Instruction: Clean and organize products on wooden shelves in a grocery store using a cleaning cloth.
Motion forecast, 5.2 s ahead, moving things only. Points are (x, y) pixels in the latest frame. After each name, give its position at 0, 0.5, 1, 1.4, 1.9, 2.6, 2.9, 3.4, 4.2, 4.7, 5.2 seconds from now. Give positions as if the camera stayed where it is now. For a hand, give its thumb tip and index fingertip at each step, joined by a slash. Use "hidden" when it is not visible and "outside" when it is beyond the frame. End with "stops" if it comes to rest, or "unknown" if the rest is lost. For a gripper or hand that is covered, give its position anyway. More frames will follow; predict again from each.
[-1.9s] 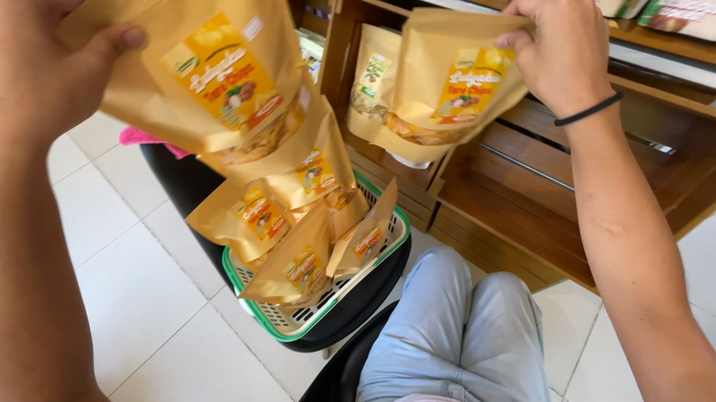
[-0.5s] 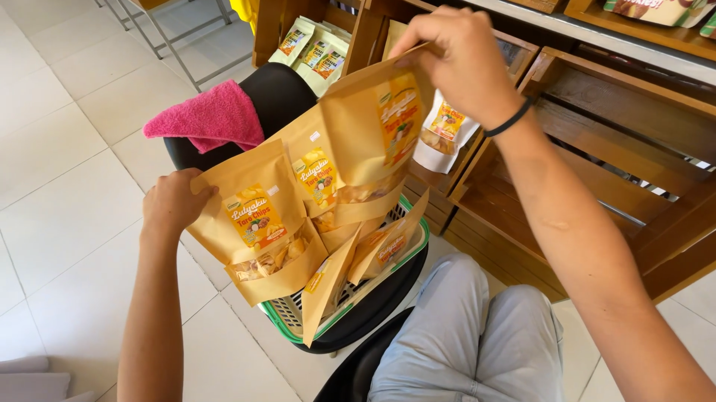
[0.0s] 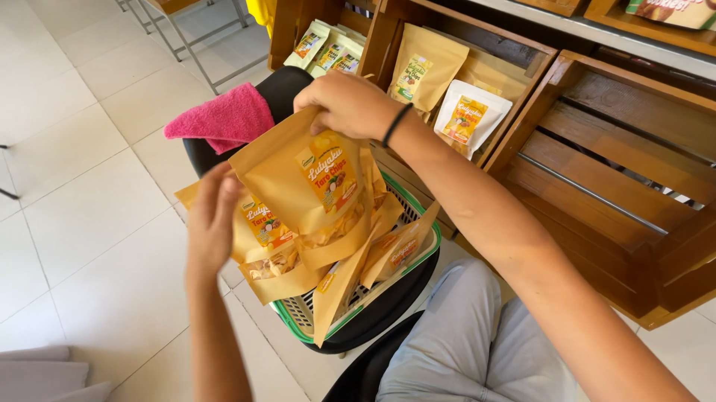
pink cleaning cloth: (224, 118) (224, 118) (224, 107) (252, 60) (648, 213) (594, 281) (520, 203) (594, 243) (557, 146) (627, 188) (548, 151)
left hand: (232, 181)/(235, 165) (274, 186)/(247, 169) (223, 122)/(206, 86) (228, 50)/(224, 45) (675, 142)/(622, 158) (612, 317)/(620, 299) (550, 210)/(527, 190) (598, 261)/(604, 261) (581, 135)/(566, 119) (684, 205)/(674, 209) (559, 144)/(558, 133)
right hand: (312, 128)/(300, 114) (298, 172)/(277, 127) (321, 240)/(312, 189) (473, 252)/(490, 213) (626, 270)/(653, 247) (711, 281)/outside outside (711, 280)/outside (711, 286)/outside (713, 285)/outside (710, 291)/outside

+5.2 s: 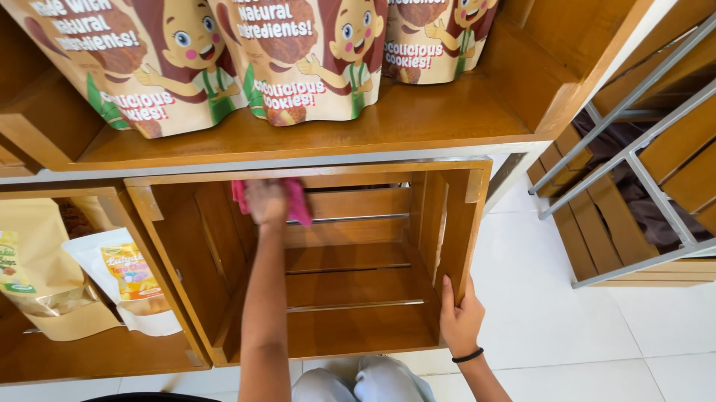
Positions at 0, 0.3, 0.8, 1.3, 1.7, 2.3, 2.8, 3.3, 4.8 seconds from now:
pink cleaning cloth: (274, 199) (264, 204) (281, 206) (364, 198) (372, 206) (286, 258) (302, 298) (300, 316) (308, 276)
left hand: (277, 186)/(269, 176) (271, 206)/(261, 193) (311, 210)/(292, 195) (398, 205)/(384, 187) (383, 238)/(387, 219) (313, 255)/(289, 211) (327, 328)/(323, 329) (354, 326)/(345, 290) (346, 276)/(334, 255)
right hand: (446, 280)/(455, 265) (445, 281)/(451, 267) (441, 279)/(447, 265) (444, 277)/(449, 266) (443, 280)/(452, 264) (443, 281)/(451, 266) (441, 286)/(473, 264) (348, 358)/(360, 322) (358, 353)/(359, 326)

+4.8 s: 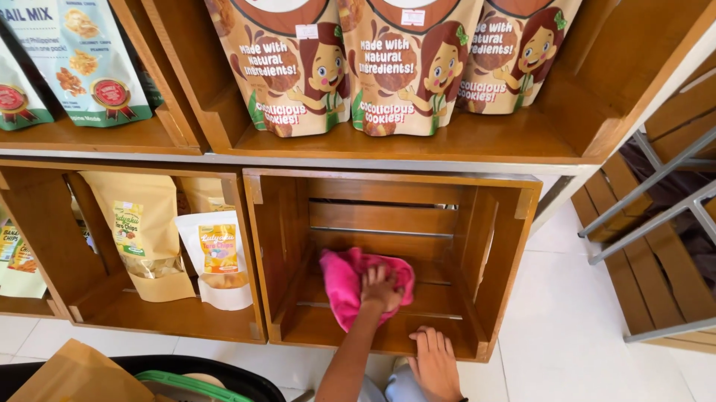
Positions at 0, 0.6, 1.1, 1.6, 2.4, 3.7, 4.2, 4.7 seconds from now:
pink cleaning cloth: (364, 284) (344, 305) (370, 339) (341, 268) (308, 266) (343, 242) (425, 231) (449, 232)
left hand: (399, 287)/(389, 268) (340, 295)/(352, 298) (372, 315)/(377, 306) (287, 292)/(247, 284) (281, 294)/(254, 286) (284, 289)/(258, 282) (287, 290)/(262, 283) (290, 290)/(264, 283)
right hand: (410, 358)/(413, 332) (410, 358)/(417, 335) (380, 319)/(375, 302) (335, 262)/(324, 257) (313, 242)/(303, 248) (324, 253)/(324, 248) (462, 199)/(462, 190) (446, 192)/(462, 188)

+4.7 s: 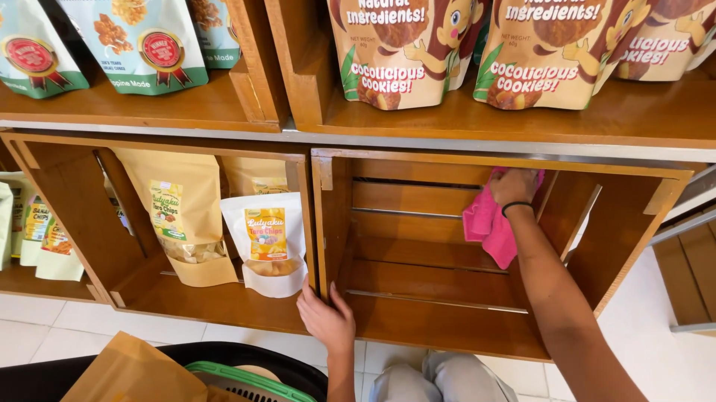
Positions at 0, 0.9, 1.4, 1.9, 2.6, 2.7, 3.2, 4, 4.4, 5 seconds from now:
pink cleaning cloth: (496, 218) (380, 202) (456, 198) (470, 204) (495, 223) (501, 232) (489, 230) (438, 215) (397, 211) (479, 240)
right hand: (495, 174)/(513, 170) (352, 175)/(359, 152) (483, 171)/(494, 153) (487, 175)/(501, 172) (543, 224)/(533, 207) (550, 223)/(550, 211) (484, 207)/(499, 188) (401, 206)/(410, 184) (372, 213)/(367, 183) (470, 253)/(482, 219)

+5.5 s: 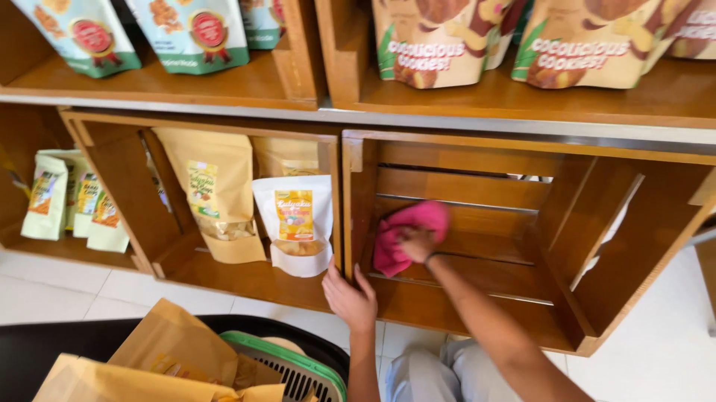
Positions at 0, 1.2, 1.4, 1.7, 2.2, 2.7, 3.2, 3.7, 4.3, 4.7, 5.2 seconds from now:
pink cleaning cloth: (407, 234) (481, 284) (481, 289) (472, 283) (550, 281) (542, 254) (523, 207) (505, 225) (502, 219) (499, 234) (539, 301)
left hand: (356, 264)/(331, 255) (513, 324)/(496, 288) (491, 319)/(471, 281) (470, 313)/(466, 302) (593, 296)/(593, 283) (578, 278)/(577, 266) (571, 172)/(562, 165) (549, 219)/(541, 217) (523, 208)/(534, 193) (527, 262)/(529, 257) (552, 347)/(567, 340)
right hand: (397, 239)/(401, 230) (617, 295)/(659, 282) (624, 266)/outside (615, 261)/(667, 235) (632, 265)/(670, 237) (631, 267)/(672, 240) (633, 266)/(672, 238) (631, 265)/(672, 238) (632, 265)/(674, 239) (631, 258)/(673, 233) (625, 258)/(668, 233)

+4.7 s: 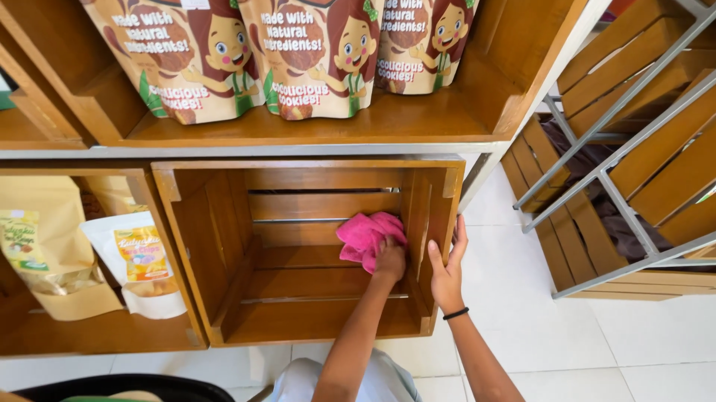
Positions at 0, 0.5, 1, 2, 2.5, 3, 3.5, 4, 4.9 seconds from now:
pink cleaning cloth: (371, 238) (391, 295) (194, 328) (284, 243) (301, 268) (367, 359) outside hidden outside
left hand: (396, 260)/(398, 254) (404, 331)/(415, 321) (235, 283)/(237, 277) (315, 259)/(313, 249) (356, 304)/(358, 309) (332, 321)/(342, 323) outside unknown
right hand: (432, 242)/(461, 217) (431, 243)/(458, 218) (432, 242)/(462, 217) (437, 238)/(468, 213) (432, 235)/(461, 211) (373, 343)/(402, 302) outside/(306, 388) outside (311, 389)/(300, 385)

